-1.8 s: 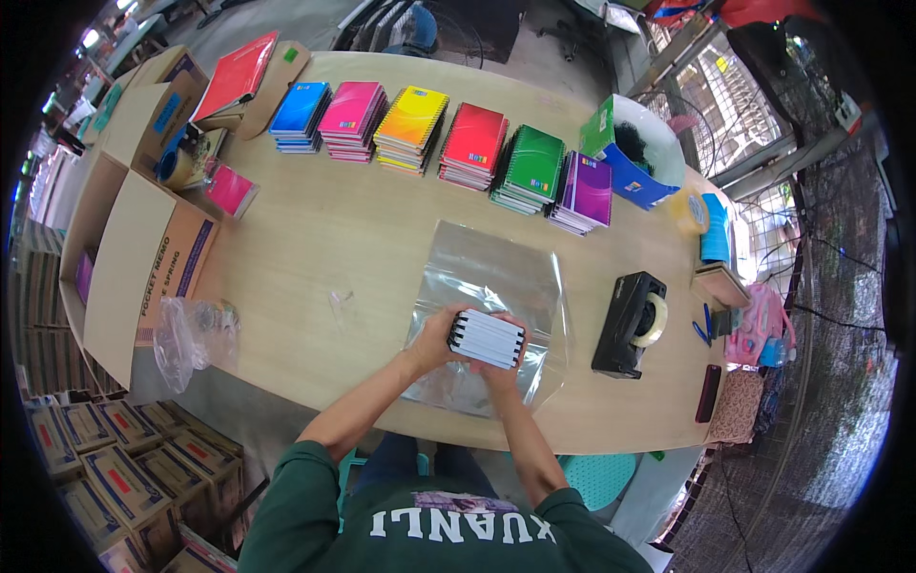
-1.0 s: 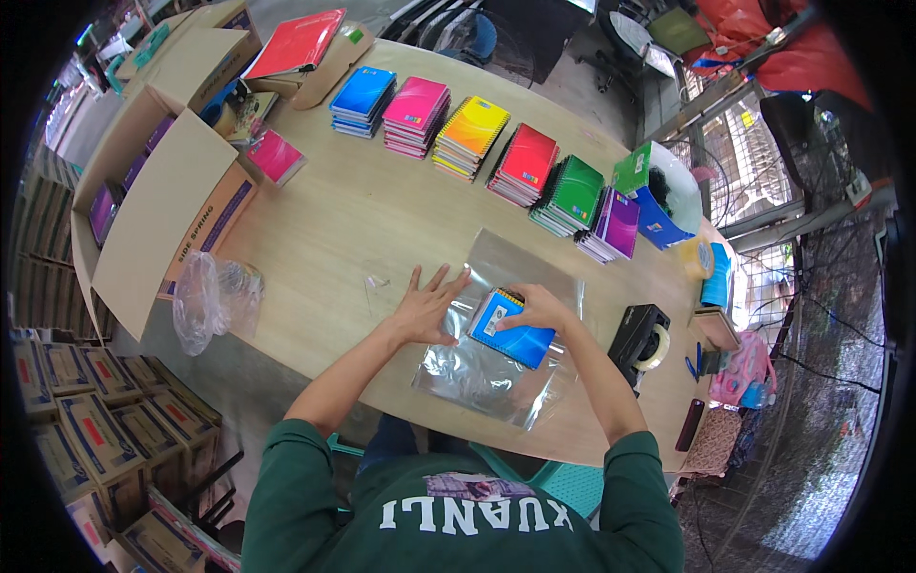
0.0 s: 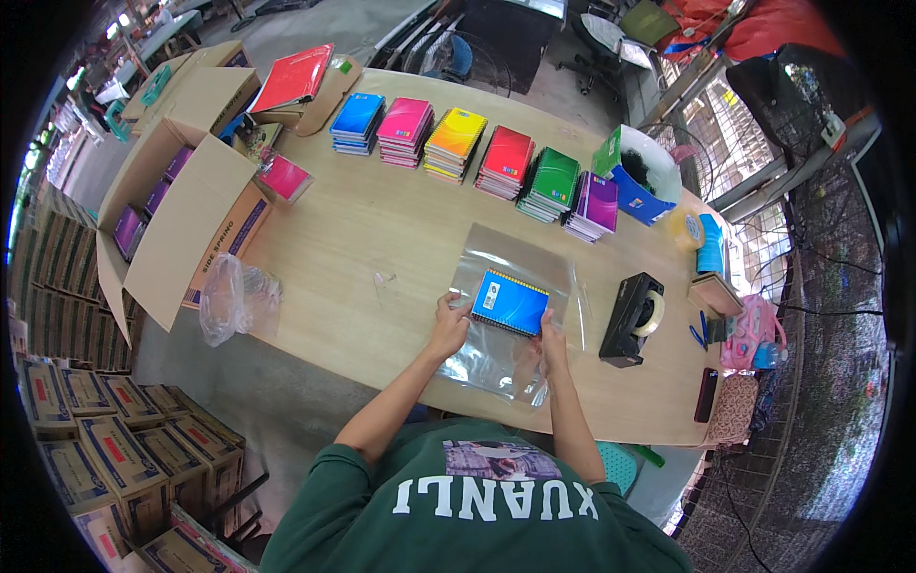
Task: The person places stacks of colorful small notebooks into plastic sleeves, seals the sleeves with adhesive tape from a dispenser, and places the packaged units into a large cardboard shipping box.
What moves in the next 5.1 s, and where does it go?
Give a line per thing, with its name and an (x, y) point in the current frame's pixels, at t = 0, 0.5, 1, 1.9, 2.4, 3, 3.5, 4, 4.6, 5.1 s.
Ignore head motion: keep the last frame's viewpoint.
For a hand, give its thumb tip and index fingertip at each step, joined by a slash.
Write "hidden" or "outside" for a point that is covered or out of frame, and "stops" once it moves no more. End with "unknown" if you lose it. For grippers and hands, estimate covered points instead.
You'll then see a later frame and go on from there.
left hand: (463, 322)/(474, 303) (459, 348)/(466, 331) (466, 366)/(460, 363) (454, 279)/(461, 264) (513, 363)/(526, 325) (510, 375)/(527, 338) (511, 366)/(524, 328) (510, 355)/(518, 318) (508, 341)/(508, 318) (518, 338)/(509, 302)
right hand: (548, 310)/(533, 325) (559, 337)/(555, 339) (532, 359)/(537, 354) (562, 326)/(566, 325) (570, 294)/(577, 294) (525, 262)/(531, 264) (538, 259)/(537, 253) (526, 276)/(527, 269) (513, 312)/(509, 309) (506, 319)/(508, 315)

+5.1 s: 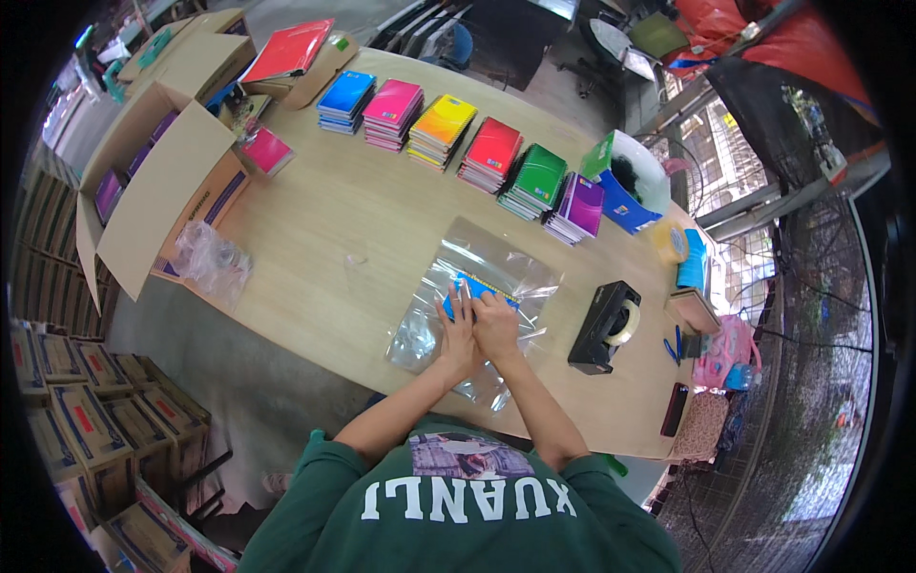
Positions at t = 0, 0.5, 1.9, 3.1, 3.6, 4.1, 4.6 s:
stack of small spiral notebooks: (479, 302) (483, 303) (478, 308) (473, 307) (474, 322) (474, 310) (481, 316)
left hand: (486, 333)/(479, 296) (455, 318)/(468, 300) (446, 322)/(460, 300) (473, 341)/(451, 298) (437, 345)/(436, 308) (419, 326)/(481, 328) (476, 344)/(488, 319)
right hand: (475, 313)/(477, 309) (466, 333)/(476, 304) (599, 368)/(597, 369) (465, 310)/(487, 270) (497, 355)/(513, 312) (492, 320)/(489, 311) (475, 315)/(507, 253)

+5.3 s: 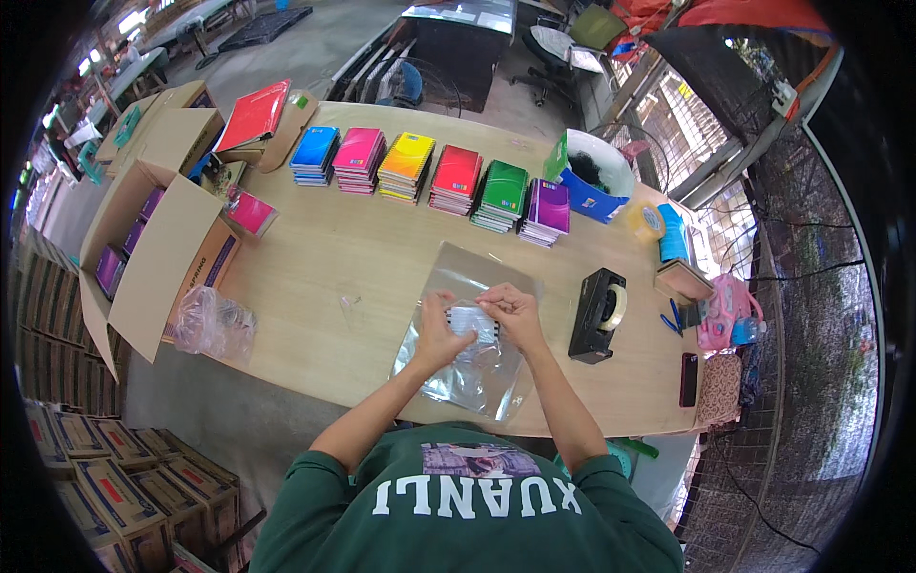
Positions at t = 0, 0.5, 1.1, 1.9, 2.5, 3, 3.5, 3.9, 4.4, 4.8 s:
left hand: (472, 331)/(462, 314) (471, 334)/(469, 325) (471, 335)/(468, 329) (477, 345)/(492, 288) (456, 357)/(454, 304) (470, 369)/(445, 303) (461, 369)/(458, 339) (431, 377)/(482, 352) (473, 365)/(479, 345) (477, 348)/(467, 335)
right hand: (483, 310)/(482, 296) (505, 338)/(504, 330) (593, 365)/(587, 369) (478, 352)/(508, 337) (489, 360)/(506, 315) (475, 368)/(494, 308) (506, 366)/(498, 342) (491, 339)/(489, 332) (471, 338)/(482, 284) (479, 321)/(489, 280)

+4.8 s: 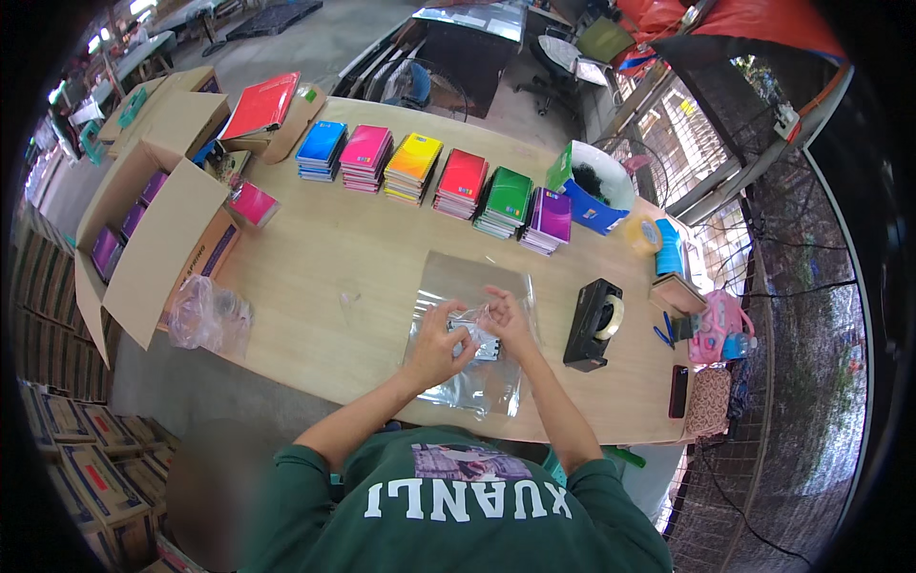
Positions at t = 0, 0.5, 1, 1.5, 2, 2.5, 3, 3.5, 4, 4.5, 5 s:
stack of small spiral notebooks: (475, 340) (472, 342) (475, 338) (472, 342) (473, 335) (415, 276) (126, 213) (128, 217) (128, 217) hidden hidden
clear plastic wrapping sheet: (475, 337) (472, 342) (475, 338) (472, 342) (473, 335) (415, 276) (126, 213) (128, 217) (128, 217) hidden hidden
stack of small spiral notebooks: hidden hidden hidden hidden hidden hidden hidden hidden (326, 143) (326, 143) (298, 143)
left hand: (474, 351)/(464, 338) (472, 342)/(474, 327) (468, 341)/(471, 331) (467, 344)/(468, 342) (477, 356)/(461, 294) (368, 372)/(316, 332) (90, 381)/(71, 392) unknown
right hand: (476, 324)/(487, 285) (481, 352)/(481, 350) (601, 351)/(600, 356) (512, 354)/(506, 363) (473, 355)/(478, 372) (458, 276)/(429, 255) (137, 218)/(136, 187) (111, 215)/(99, 180) (365, 341)/(376, 312) (381, 195)/(391, 191) (376, 148)/(398, 137)

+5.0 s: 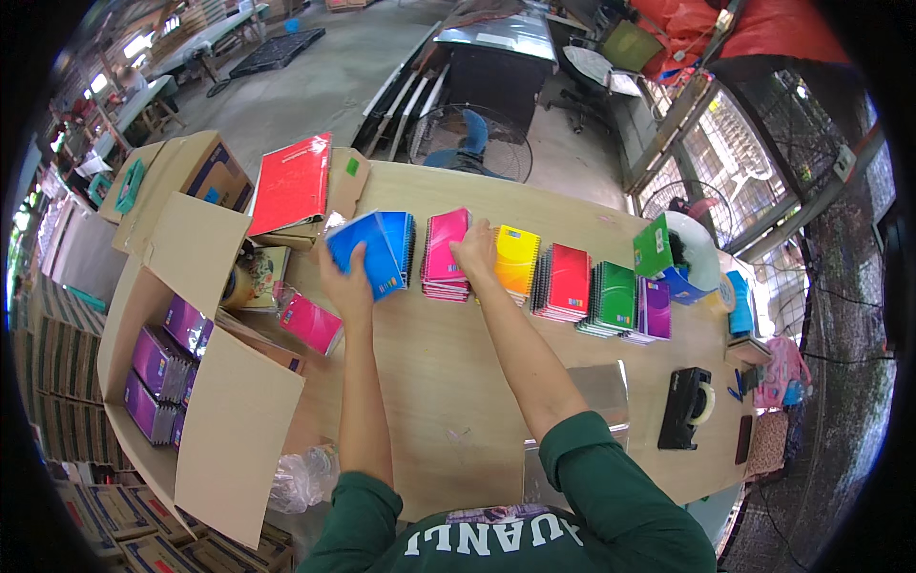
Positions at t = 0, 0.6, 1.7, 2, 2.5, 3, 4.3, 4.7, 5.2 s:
stack of small spiral notebooks: (365, 255) (435, 319) (480, 362) (489, 357) (525, 403) (520, 381) (542, 408) (546, 414) (535, 407)
left hand: (365, 243)/(347, 237) (417, 314)/(420, 298) (469, 357)/(486, 347) (482, 355)/(490, 343) (514, 389)/(528, 387) (518, 374)/(524, 365) (519, 389)/(532, 385) (532, 421)/(544, 412) (534, 417)/(540, 400)
right hand: (458, 241)/(482, 224) (480, 261)/(520, 241) (555, 312)/(557, 284) (568, 308)/(566, 286) (592, 338)/(587, 328) (628, 305)/(646, 299) (581, 389)/(573, 390) (612, 341)/(614, 329) (631, 372)/(633, 368)

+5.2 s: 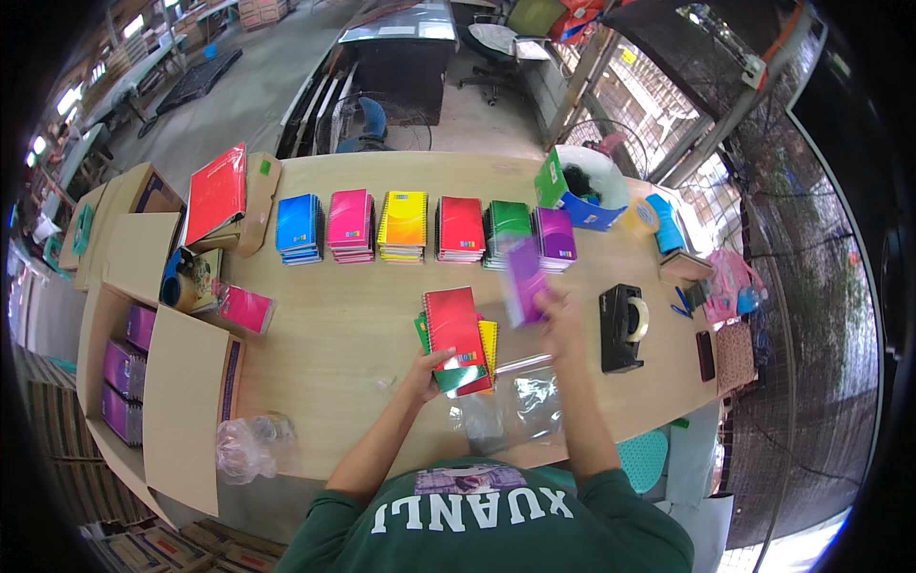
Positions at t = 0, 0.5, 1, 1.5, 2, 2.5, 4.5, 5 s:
stack of small spiral notebooks: (457, 342) (516, 445) (574, 405) (526, 378) (536, 388) (528, 378) (511, 366) (511, 366)
left hand: (455, 350)/(462, 336) (485, 455)/(519, 435) (544, 422)/(544, 374) (537, 403)/(500, 357) (541, 411)/(513, 366) (535, 402)/(506, 363) (482, 428)/(481, 429) (486, 420)/(482, 414)
right hand: (543, 292)/(547, 290) (557, 408)/(522, 405) (573, 427)/(570, 381) (521, 410)/(543, 344) (524, 414)/(543, 365) (519, 396)/(541, 361) (524, 419)/(526, 410) (541, 412)/(539, 408)

